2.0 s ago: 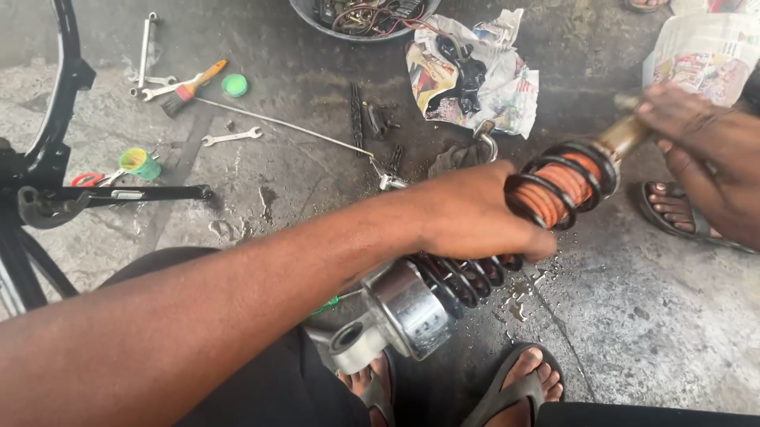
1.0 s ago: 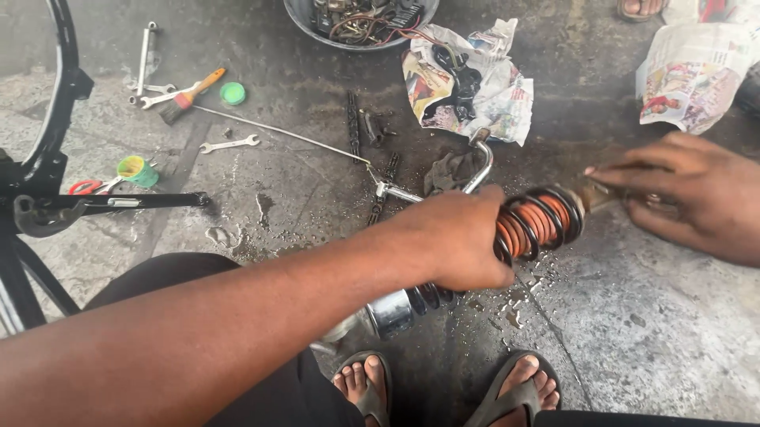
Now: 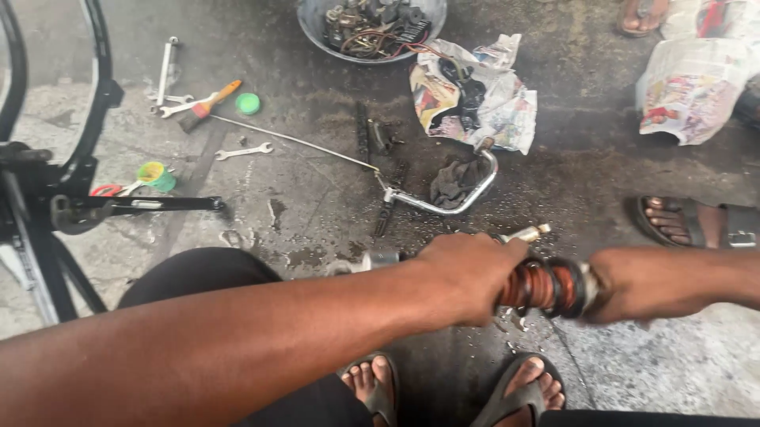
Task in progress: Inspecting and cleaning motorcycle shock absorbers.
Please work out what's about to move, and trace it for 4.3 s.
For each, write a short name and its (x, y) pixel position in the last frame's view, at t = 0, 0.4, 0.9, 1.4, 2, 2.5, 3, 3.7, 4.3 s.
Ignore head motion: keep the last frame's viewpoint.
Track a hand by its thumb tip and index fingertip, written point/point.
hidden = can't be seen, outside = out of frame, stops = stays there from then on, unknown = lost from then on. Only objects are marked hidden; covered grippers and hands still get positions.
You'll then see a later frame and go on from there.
shock absorber with black and orange springs: (499, 285) (514, 308) (486, 302) (487, 274) (506, 315) (514, 315) (506, 314) (489, 312) (529, 350)
small dark piece of sandpaper: hidden hidden hidden hidden (738, 125) (588, 213) (595, 204) hidden hidden
left hand: (486, 316)/(505, 261) (530, 345)/(528, 333) (480, 347)/(492, 277) (486, 311)/(507, 249) (526, 351)/(510, 360) (526, 343)/(516, 353) (494, 352)/(490, 296) (479, 345)/(481, 280) (547, 296)/(525, 245)
right hand: (591, 324)/(604, 317) (619, 260)/(602, 231) (582, 284)/(566, 270) (591, 288)/(587, 262) (617, 269)/(591, 246) (608, 276)/(594, 246) (615, 343)/(619, 338) (599, 320)/(597, 310) (628, 351)/(623, 343)

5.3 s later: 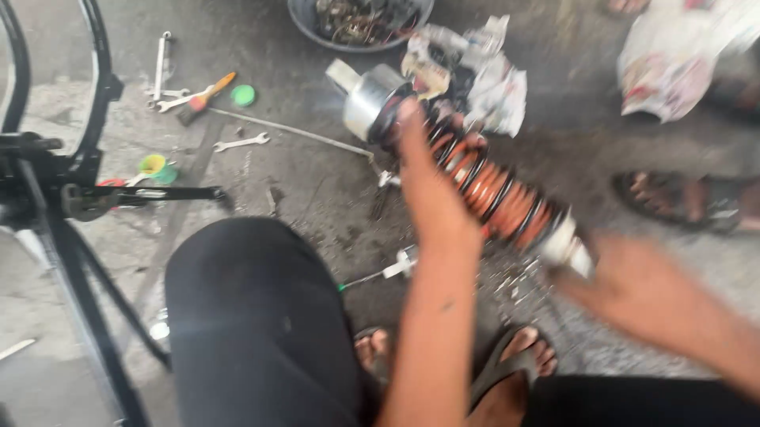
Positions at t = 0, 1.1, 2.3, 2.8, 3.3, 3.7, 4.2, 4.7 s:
shock absorber with black and orange springs: (473, 178) (485, 177) (496, 173) (494, 183) (485, 193) (489, 188) (493, 185) (354, 153)
small dark piece of sandpaper: hidden hidden hidden hidden hidden (595, 296) (629, 284) hidden
left hand: (393, 122)/(434, 119) (435, 133)/(427, 148) (447, 112)/(467, 111) (439, 120)/(460, 125) (419, 122)/(435, 124) (433, 124)/(446, 125) (425, 121)/(442, 127) (307, 103)/(319, 113)
right hand: (563, 299)/(564, 273) (569, 242)/(598, 208) (565, 300)/(595, 310) (566, 296)/(615, 307) unknown

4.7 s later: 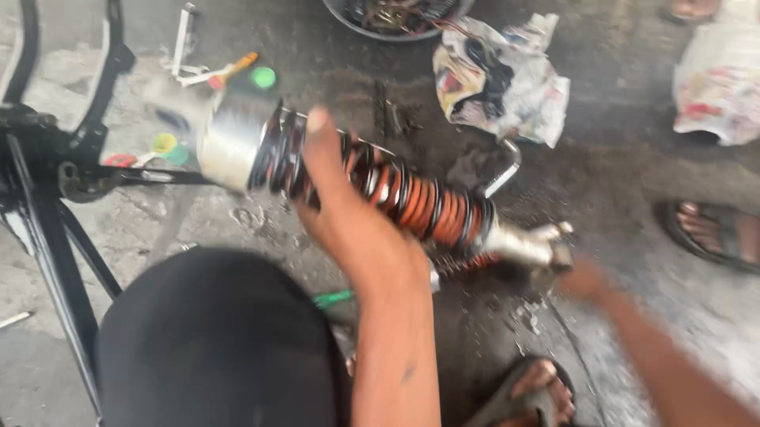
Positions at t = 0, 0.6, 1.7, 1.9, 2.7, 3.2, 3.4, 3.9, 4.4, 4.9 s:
shock absorber with black and orange springs: (374, 184) (402, 165) (359, 179) (377, 175) (425, 193) (452, 204) (442, 200) (445, 196) (445, 201) (438, 194)
small dark piece of sandpaper: hidden hidden hidden hidden (574, 244) (589, 238) (587, 248) (632, 224) (661, 216) (598, 264)
left hand: (317, 121)/(335, 128) (354, 116)/(364, 129) (340, 131)/(348, 144) (343, 129)/(351, 143) (348, 133)/(375, 143) (334, 131)/(383, 137) (334, 131)/(394, 134) (329, 133)/(384, 125) (333, 136)/(379, 128) (349, 137)/(379, 131)
right hand: (563, 262)/(568, 250) (479, 303)/(505, 275) (462, 209)/(467, 202) (435, 235)/(436, 230) (608, 275)/(584, 246) (606, 252)/(590, 315) (600, 256)/(599, 301) (614, 238)/(634, 262) (629, 258)/(640, 213) (621, 291)/(622, 250)

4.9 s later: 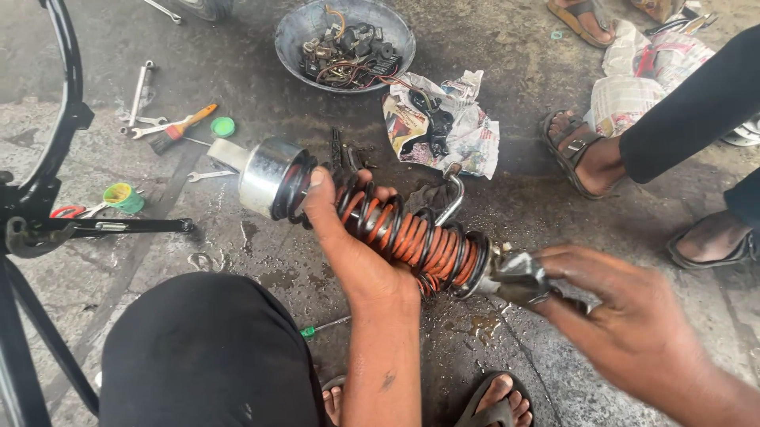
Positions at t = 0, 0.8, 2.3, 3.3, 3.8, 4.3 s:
shock absorber with black and orange springs: (392, 228) (396, 232) (397, 221) (408, 236) (406, 229) (403, 223)
small dark piece of sandpaper: (522, 280) (534, 262) (536, 252) (513, 264) (510, 260) (523, 270)
left hand: (316, 181)/(340, 177) (308, 186)/(346, 176) (332, 177)/(369, 179) (330, 181)/(360, 183) (345, 180)/(368, 182) (339, 181)/(373, 179)
right hand: (542, 300)/(538, 267) (555, 307)/(545, 277) (551, 280)/(556, 267) (524, 266)/(521, 284) (518, 272)/(510, 286) (522, 274)/(520, 273)

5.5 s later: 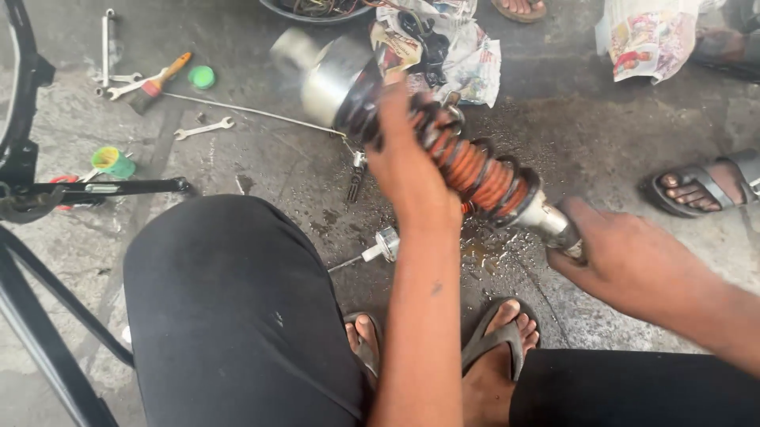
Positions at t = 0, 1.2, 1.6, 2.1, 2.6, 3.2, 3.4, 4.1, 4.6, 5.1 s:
shock absorber with black and orange springs: (445, 148) (447, 157) (447, 152) (443, 158) (436, 148) (458, 177) (445, 166) (442, 165) (442, 159) (432, 152)
small dark piece of sandpaper: (568, 231) (569, 248) (609, 295) (582, 288) (581, 264) (607, 245) (664, 173) (599, 212) (573, 223) (573, 211)
left hand: (386, 86)/(403, 94) (362, 93)/(413, 89) (353, 63)/(400, 34) (338, 80)/(412, 40) (337, 66)/(390, 54) (376, 93)/(416, 96) (361, 87)/(397, 80) (346, 94)/(381, 88) (344, 95)/(375, 85) (341, 93)/(364, 89)
right hand: (549, 259)/(563, 233) (537, 270)/(562, 275) (570, 323)/(575, 315) (560, 292)/(541, 332) (532, 299)/(547, 302) (579, 230)/(590, 250) (653, 150)/(650, 187) (618, 232)/(612, 207) (604, 255)/(595, 205) (598, 255)/(586, 206)

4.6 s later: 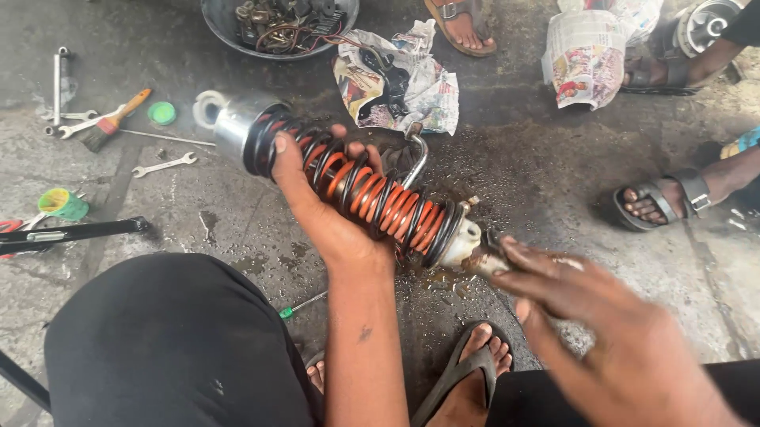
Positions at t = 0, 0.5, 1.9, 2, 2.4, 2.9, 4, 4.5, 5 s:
shock absorber with black and orange springs: (378, 199) (367, 193) (364, 182) (364, 183) (367, 190) (362, 192) (391, 194) (400, 187) (374, 194)
small dark piece of sandpaper: (505, 251) (501, 241) (501, 233) (501, 227) (504, 235) (530, 246) (521, 267) (525, 257) (528, 247)
left hand: (277, 145)/(312, 132) (273, 145)/(302, 137) (294, 136)/(303, 127) (293, 136)/(307, 127) (296, 138)/(312, 125) (282, 144)/(303, 129) (301, 144)/(329, 133) (344, 119)/(360, 113) (300, 131)/(315, 138)
right hand: (533, 280)/(522, 233) (526, 281)/(511, 235) (521, 268)/(518, 215) (527, 265)/(520, 217) (526, 257)/(517, 214) (539, 266)/(528, 229) (511, 299)/(520, 239) (479, 317)/(487, 299) (531, 259)/(524, 241)

